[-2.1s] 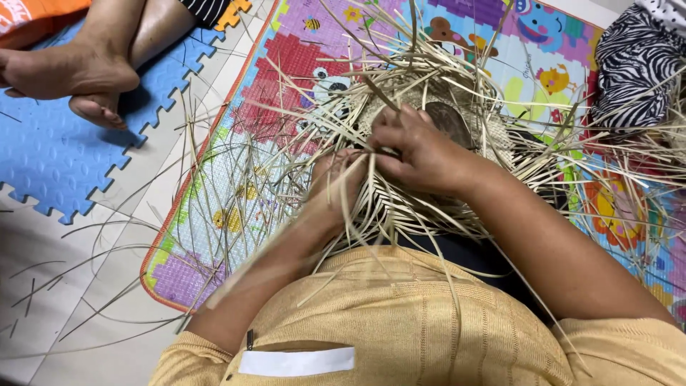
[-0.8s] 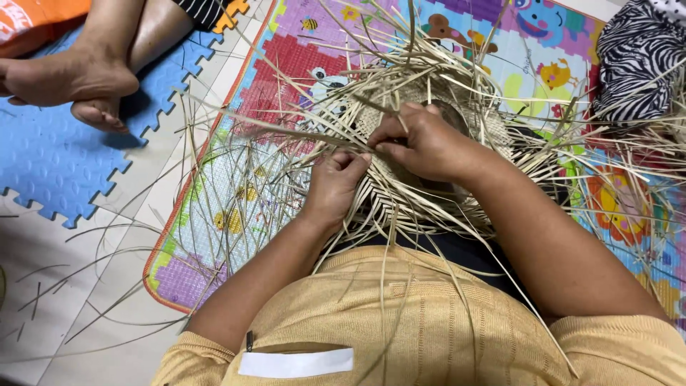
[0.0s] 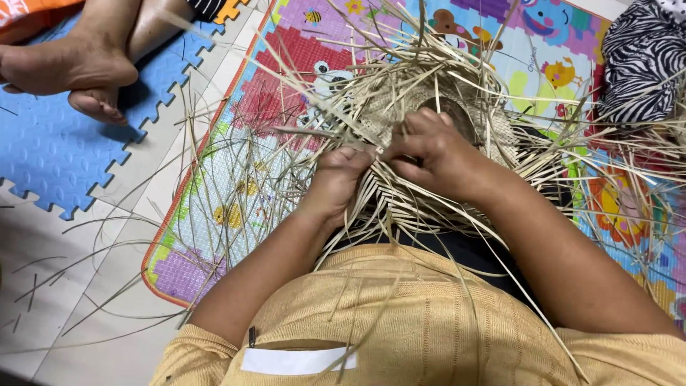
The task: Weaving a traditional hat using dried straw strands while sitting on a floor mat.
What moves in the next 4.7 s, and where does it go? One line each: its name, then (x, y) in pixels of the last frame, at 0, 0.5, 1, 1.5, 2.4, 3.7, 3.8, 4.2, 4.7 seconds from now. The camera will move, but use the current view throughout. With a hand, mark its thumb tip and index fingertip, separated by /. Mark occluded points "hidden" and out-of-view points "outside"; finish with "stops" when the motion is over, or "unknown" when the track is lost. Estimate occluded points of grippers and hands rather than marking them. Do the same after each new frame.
left hand: (375, 149)/(373, 152) (376, 147)/(374, 154) (382, 147)/(381, 153) (378, 148)/(378, 147) (381, 152)/(383, 156) (371, 150)/(370, 154) (367, 144)/(364, 157) stops
right hand: (391, 166)/(388, 162) (397, 176)/(380, 163) (372, 132)/(365, 126) (380, 147)/(372, 140) (378, 157)/(374, 148) (374, 153)/(367, 150) (352, 179)/(348, 178) (366, 187)/(347, 174) (385, 163)/(375, 154)

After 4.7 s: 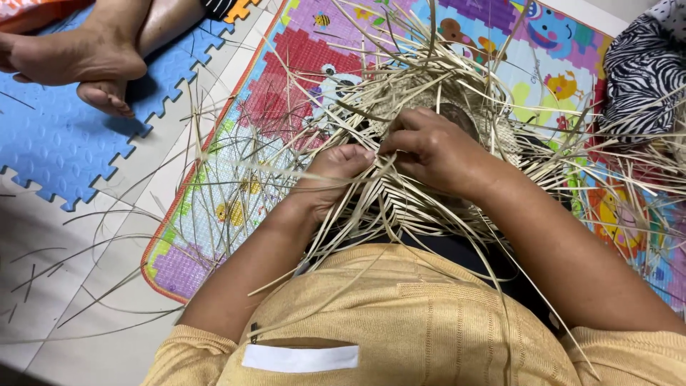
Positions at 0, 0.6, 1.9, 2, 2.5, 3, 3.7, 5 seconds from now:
left hand: (374, 153)/(373, 158) (370, 157)/(376, 159) (381, 150)/(384, 150) (381, 150)/(381, 154) (379, 150)/(384, 156) (385, 153)/(386, 160) (381, 151)/(380, 155) (393, 141)/(387, 152)
right hand: (395, 164)/(385, 155) (375, 153)/(378, 147) (386, 147)/(382, 146) (387, 151)/(383, 149) (403, 166)/(394, 162) (380, 142)/(377, 134) (393, 153)/(393, 146) (425, 174)/(422, 159)

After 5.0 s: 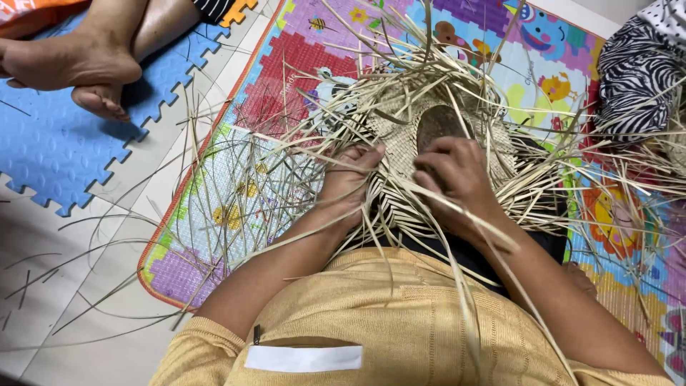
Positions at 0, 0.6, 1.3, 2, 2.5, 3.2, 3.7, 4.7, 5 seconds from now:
left hand: (387, 143)/(381, 154) (394, 140)/(379, 153) (374, 160)/(382, 151) (394, 162)/(391, 153) (392, 162)/(389, 154) (387, 166)/(382, 162) (388, 164)/(381, 164) (388, 140)/(386, 168) (387, 161)/(372, 172)
right hand: (419, 175)/(416, 161) (424, 202)/(423, 162) (432, 204)/(428, 172) (399, 133)/(378, 112) (409, 161)/(400, 151) (391, 178)/(396, 172) (351, 219)/(351, 214) (290, 320)/(294, 313) outside

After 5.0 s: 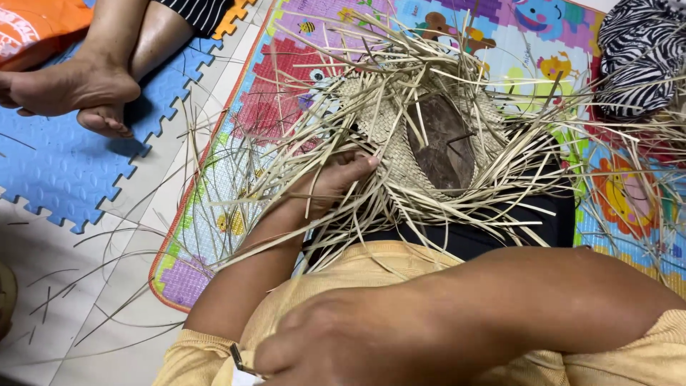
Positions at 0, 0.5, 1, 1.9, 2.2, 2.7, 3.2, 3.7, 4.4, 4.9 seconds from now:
left hand: (376, 160)/(363, 172) (379, 165)/(375, 170) (383, 164)/(378, 165) (381, 167)/(389, 163) (378, 162)/(379, 163) (374, 164)/(374, 168) (372, 158)/(373, 160) (376, 158)/(371, 155) (380, 156)/(380, 165) (383, 150)/(381, 168)
right hand: outside (401, 168)/(382, 151) (419, 151)/(435, 134) (377, 166)/(367, 161) (384, 177)/(378, 172) (359, 161)/(364, 150) (379, 167)/(374, 158) (368, 143)/(355, 136) (372, 146)/(371, 139) (394, 172)/(388, 170)

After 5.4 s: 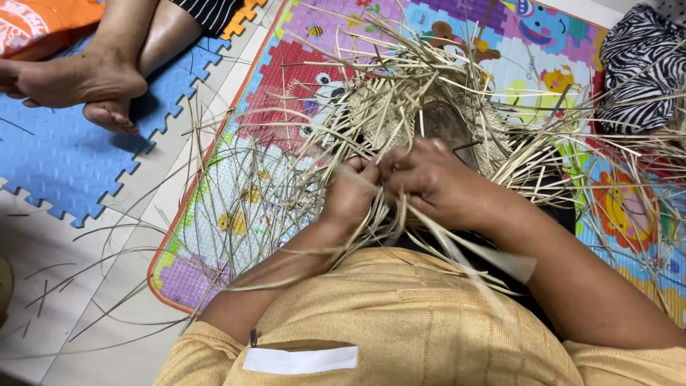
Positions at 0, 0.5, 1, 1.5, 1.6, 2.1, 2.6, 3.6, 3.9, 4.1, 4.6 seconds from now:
left hand: (386, 160)/(381, 176) (385, 162)/(395, 163) (382, 171)/(388, 157) (392, 163)/(385, 151) (389, 162)/(382, 151) (386, 159)/(388, 159) (376, 164)/(378, 174) (379, 151)/(381, 150) (379, 150)/(375, 145) (380, 156)/(374, 155) (373, 161)/(384, 162)
right hand: (387, 199)/(393, 205) (486, 198)/(466, 217) (525, 98)/(558, 69) (400, 160)/(388, 151) (385, 156)/(380, 147) (376, 172)/(375, 174) (337, 246)/(324, 241) (376, 160)/(370, 154) (394, 171)/(390, 171) (394, 172)/(391, 172) (387, 156)/(380, 148)

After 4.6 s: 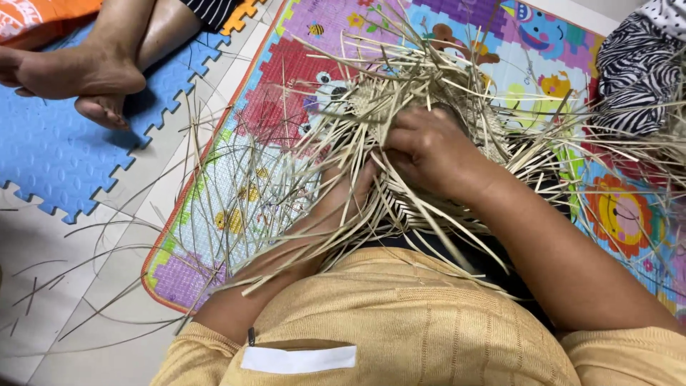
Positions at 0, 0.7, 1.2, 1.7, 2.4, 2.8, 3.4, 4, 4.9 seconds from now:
left hand: (381, 162)/(391, 163) (373, 161)/(376, 152) (384, 153)/(394, 153) (389, 153)/(397, 145) (388, 154)/(378, 137) (391, 149)/(404, 149) (364, 159)/(377, 154) (330, 218)/(342, 206) (316, 210)/(327, 195)
right hand: (394, 158)/(388, 149) (403, 167)/(388, 163) (398, 127)/(391, 125) (392, 157)/(399, 154) (406, 107)/(398, 49) (404, 173)/(398, 167) (361, 186)/(362, 182) (343, 242)/(327, 242) (378, 153)/(376, 147)

